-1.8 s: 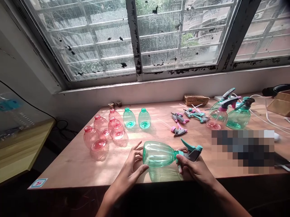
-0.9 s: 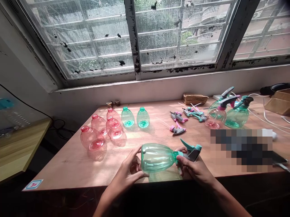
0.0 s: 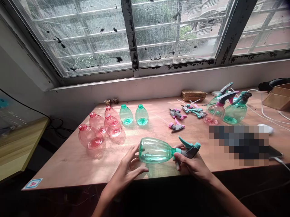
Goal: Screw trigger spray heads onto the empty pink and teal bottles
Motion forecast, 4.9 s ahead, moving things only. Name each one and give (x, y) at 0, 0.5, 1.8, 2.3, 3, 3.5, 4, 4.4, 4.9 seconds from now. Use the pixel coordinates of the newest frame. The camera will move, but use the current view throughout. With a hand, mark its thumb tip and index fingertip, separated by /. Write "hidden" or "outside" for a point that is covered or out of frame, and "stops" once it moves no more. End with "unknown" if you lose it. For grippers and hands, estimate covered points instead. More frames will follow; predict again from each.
teal translucent bottle: (155, 151) (154, 149) (156, 157) (155, 154) (157, 152) (156, 152) (157, 150) stops
left hand: (146, 166)/(142, 142) (141, 158)/(142, 148) (148, 175)/(144, 144) (148, 171)/(141, 141) (145, 164)/(145, 146) (145, 165)/(144, 144) (145, 162)/(145, 150) (141, 158)/(142, 157) (147, 163)/(145, 143)

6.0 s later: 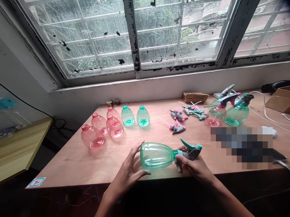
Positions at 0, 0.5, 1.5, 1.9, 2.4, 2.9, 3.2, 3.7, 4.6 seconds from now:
left hand: (148, 171)/(141, 143) (148, 174)/(138, 142) (148, 170)/(144, 143) (149, 179)/(144, 145) (147, 168)/(139, 142) (147, 168)/(139, 142) (149, 173)/(144, 144) (149, 174)/(143, 145) (147, 172)/(145, 146)

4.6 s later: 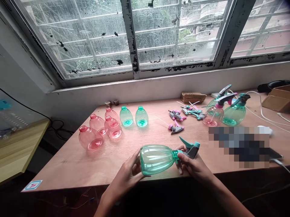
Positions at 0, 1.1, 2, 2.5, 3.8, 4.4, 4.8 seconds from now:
left hand: (146, 173)/(144, 147) (147, 174)/(142, 145) (145, 168)/(139, 144) (148, 172)/(144, 145) (148, 175)/(140, 143) stops
right hand: (177, 153)/(177, 154) (176, 154)/(176, 153) (176, 155)/(176, 153) (176, 154)/(176, 152) (177, 155)/(176, 154) (174, 156)/(173, 152) (174, 159)/(173, 154)

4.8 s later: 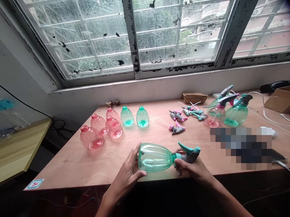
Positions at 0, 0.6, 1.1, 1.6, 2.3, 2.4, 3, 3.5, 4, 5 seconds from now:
teal translucent bottle: (155, 157) (155, 154) (155, 155) (156, 156) (160, 162) (160, 162) (157, 162) (155, 159) (158, 161) (158, 161)
teal and grey trigger spray head: (190, 155) (191, 154) (191, 153) (191, 153) (193, 150) (192, 150) (195, 158) (190, 159) (191, 152) (191, 152)
left hand: (146, 171)/(140, 144) (147, 165)/(145, 146) (146, 167)/(141, 150) (143, 165)/(139, 144) (144, 174)/(139, 147) (145, 174)/(141, 147) (150, 183)/(146, 154) (150, 175)/(145, 151) (147, 174)/(142, 146) (143, 169)/(140, 146)
right hand: (175, 160)/(173, 155) (175, 159)/(173, 155) (176, 157)/(174, 154) (176, 156)/(175, 153) (179, 152)/(178, 153) (179, 152)/(179, 154) (177, 163)/(175, 158) (172, 164)/(172, 157) (176, 157)/(176, 156) (178, 157)/(176, 156)

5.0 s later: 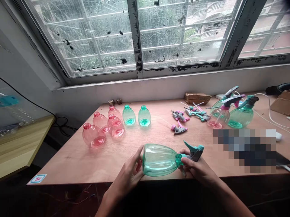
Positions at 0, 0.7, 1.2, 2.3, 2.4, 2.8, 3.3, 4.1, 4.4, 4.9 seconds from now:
teal translucent bottle: (160, 160) (160, 155) (158, 153) (159, 159) (159, 159) (159, 156) (158, 156) (161, 166) (157, 166) (155, 169)
teal and grey trigger spray head: (194, 153) (193, 152) (193, 156) (192, 154) (193, 155) (195, 156) (195, 158) (197, 156) (196, 168) (200, 176)
left hand: (145, 168)/(142, 145) (146, 165)/(145, 145) (147, 166)/(144, 143) (150, 175)/(144, 144) (151, 178)/(143, 144) (150, 168)/(144, 145) (147, 170)/(145, 146) (152, 193)/(145, 148) (143, 177)/(147, 150) (130, 180)/(143, 150)
right hand: (180, 158)/(179, 157) (181, 154)/(180, 155) (177, 160)/(176, 156) (178, 156)/(179, 162) (178, 156)/(177, 159) (179, 157)/(178, 158) (177, 161)/(176, 155) (182, 157)/(181, 162) (177, 172)/(178, 166) (175, 177)/(177, 169)

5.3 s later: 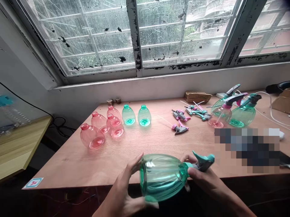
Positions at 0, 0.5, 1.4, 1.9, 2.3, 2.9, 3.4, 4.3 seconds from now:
teal translucent bottle: (163, 176) (160, 172) (161, 175) (162, 178) (160, 174) (162, 171) (159, 172) (163, 187)
teal and grey trigger spray head: (202, 163) (214, 196) (211, 185) (199, 160) (212, 193) (206, 166) (205, 170) (210, 176)
left hand: (154, 206)/(142, 156) (141, 180)/(148, 159) (142, 193)/(149, 160) (155, 214)/(141, 155) (137, 196)/(140, 149) (153, 197)/(143, 152) (143, 200)/(135, 148) outside/(150, 164)
right hand: (187, 170)/(182, 169) (185, 191)/(184, 174) (184, 188)/(184, 175) (186, 164)/(183, 169) (183, 188)/(184, 173) (187, 170)/(184, 169) (184, 174)/(182, 173) (188, 175)/(187, 178)

